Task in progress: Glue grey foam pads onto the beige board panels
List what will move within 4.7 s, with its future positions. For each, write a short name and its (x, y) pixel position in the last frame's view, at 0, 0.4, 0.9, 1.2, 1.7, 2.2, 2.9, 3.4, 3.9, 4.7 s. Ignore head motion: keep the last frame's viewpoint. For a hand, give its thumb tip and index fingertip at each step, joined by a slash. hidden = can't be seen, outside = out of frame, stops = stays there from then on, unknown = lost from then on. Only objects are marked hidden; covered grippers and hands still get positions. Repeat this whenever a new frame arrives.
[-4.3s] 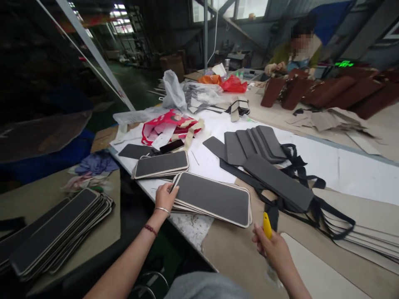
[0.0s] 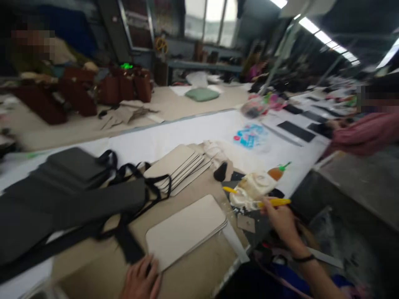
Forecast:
yellow-handled glue brush: (269, 203) (196, 223) (181, 219) (215, 202) (196, 209) (216, 199) (184, 240) (180, 232) (187, 217) (162, 252)
right hand: (264, 200)/(263, 208) (194, 221)/(193, 222) (177, 214)/(178, 219) (210, 198)/(211, 202) (192, 204)/(193, 208) (210, 195)/(212, 199) (181, 242)/(179, 241) (175, 226)/(176, 229) (182, 211)/(185, 216) (160, 245)/(166, 244)

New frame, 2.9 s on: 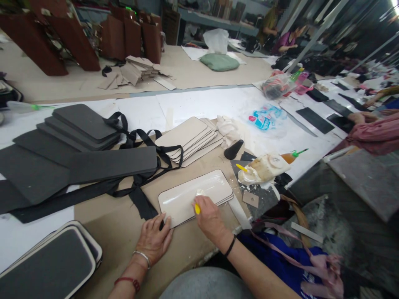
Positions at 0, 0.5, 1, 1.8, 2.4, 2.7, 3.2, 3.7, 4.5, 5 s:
yellow-handled glue brush: (198, 203) (196, 196) (201, 186) (178, 210) (216, 200) (218, 202) (223, 188) (215, 197) (202, 200) (230, 196)
right hand: (195, 204)/(193, 204) (194, 190)/(192, 193) (197, 179)/(199, 184) (178, 205)/(181, 204) (212, 201)/(210, 198) (214, 206)/(211, 200) (218, 191)/(214, 187) (211, 201)/(207, 196) (196, 199)/(197, 199) (228, 194)/(229, 194)

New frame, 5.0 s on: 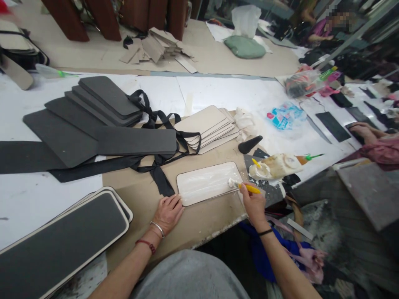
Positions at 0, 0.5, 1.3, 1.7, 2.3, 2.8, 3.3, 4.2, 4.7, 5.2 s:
yellow-handled glue brush: (244, 187) (212, 205) (227, 188) (232, 168) (240, 188) (241, 170) (212, 166) (175, 139) (170, 142) (236, 184)
grey foam pad: (137, 141) (137, 141) (137, 141) (137, 141) (137, 141) (137, 141) (137, 141) (141, 142) (137, 140) (176, 179)
left hand: (183, 206)/(184, 202) (183, 206)/(184, 203) (182, 206)/(184, 202) (183, 206)/(186, 201) (183, 206)/(186, 202) (183, 206)/(186, 201) (182, 205)/(185, 201) (182, 208)/(185, 199) (182, 209)/(185, 199) (157, 183)/(155, 178)
right hand: (244, 185)/(243, 185) (215, 204)/(211, 199) (223, 187)/(220, 185) (230, 166)/(226, 168) (240, 188)/(235, 185) (237, 170)/(233, 173) (212, 167)/(213, 167) (168, 146)/(176, 144) (169, 143)/(170, 143) (223, 183)/(223, 186)

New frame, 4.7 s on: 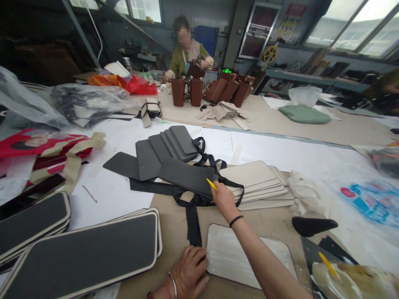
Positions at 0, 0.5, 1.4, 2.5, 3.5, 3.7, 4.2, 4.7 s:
yellow-handled glue brush: (214, 187) (292, 287) (301, 284) (298, 279) (303, 282) (301, 281) (307, 285) (295, 271)
grey foam pad: (188, 176) (215, 235) (250, 260) (248, 260) (255, 260) (254, 259) (251, 259) (238, 255)
beige board panel: (251, 259) (251, 259) (251, 259) (251, 259) (251, 259) (251, 259) (249, 260) (237, 256)
left hand: (205, 277)/(212, 264) (195, 228)/(194, 221) (214, 253)/(209, 262) (212, 251)/(209, 264) (211, 250)/(211, 244) (212, 250)/(212, 244) (220, 247)/(218, 245) (206, 247)/(208, 243)
right hand: (213, 188)/(213, 188) (271, 273)/(269, 277) (297, 283)/(296, 281) (295, 281)/(295, 278) (297, 278)/(299, 285) (297, 278)/(300, 283) (302, 281)/(304, 284) (286, 269)/(288, 278)

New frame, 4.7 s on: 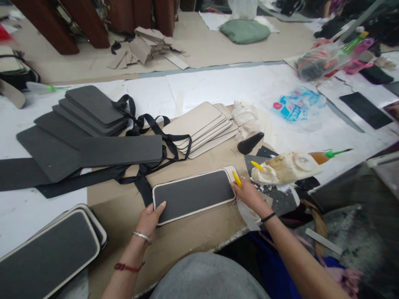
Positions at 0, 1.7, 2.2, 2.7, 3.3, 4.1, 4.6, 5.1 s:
yellow-handled glue brush: (239, 182) (238, 181) (194, 196) (95, 230) (103, 224) (100, 230) (101, 225) hidden
grey foam pad: (194, 195) (202, 190) (158, 199) (84, 242) (86, 245) (90, 239) (91, 237) (99, 231)
beige board panel: (194, 196) (197, 195) (126, 224) (18, 283) (39, 272) (57, 262) (64, 257) (79, 245)
left hand: (165, 204)/(167, 200) (164, 205)/(164, 201) outside/(36, 266) outside outside outside outside outside
right hand: (233, 184)/(235, 189) (230, 185)/(239, 192) (176, 201)/(192, 206) (79, 238)/(94, 238) (90, 235)/(97, 236) (84, 236)/(97, 238) (87, 234)/(98, 236) unknown

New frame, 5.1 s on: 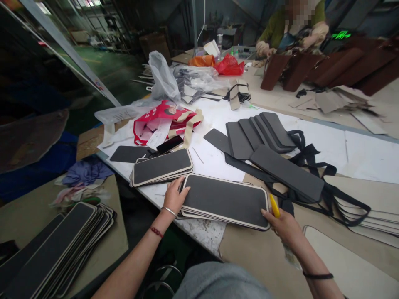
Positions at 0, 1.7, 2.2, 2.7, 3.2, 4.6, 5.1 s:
yellow-handled glue brush: hidden (271, 211) (336, 242) hidden outside hidden hidden
grey foam pad: (225, 200) (207, 200) (201, 179) stops
beige board panel: (225, 201) (207, 201) (202, 179) stops

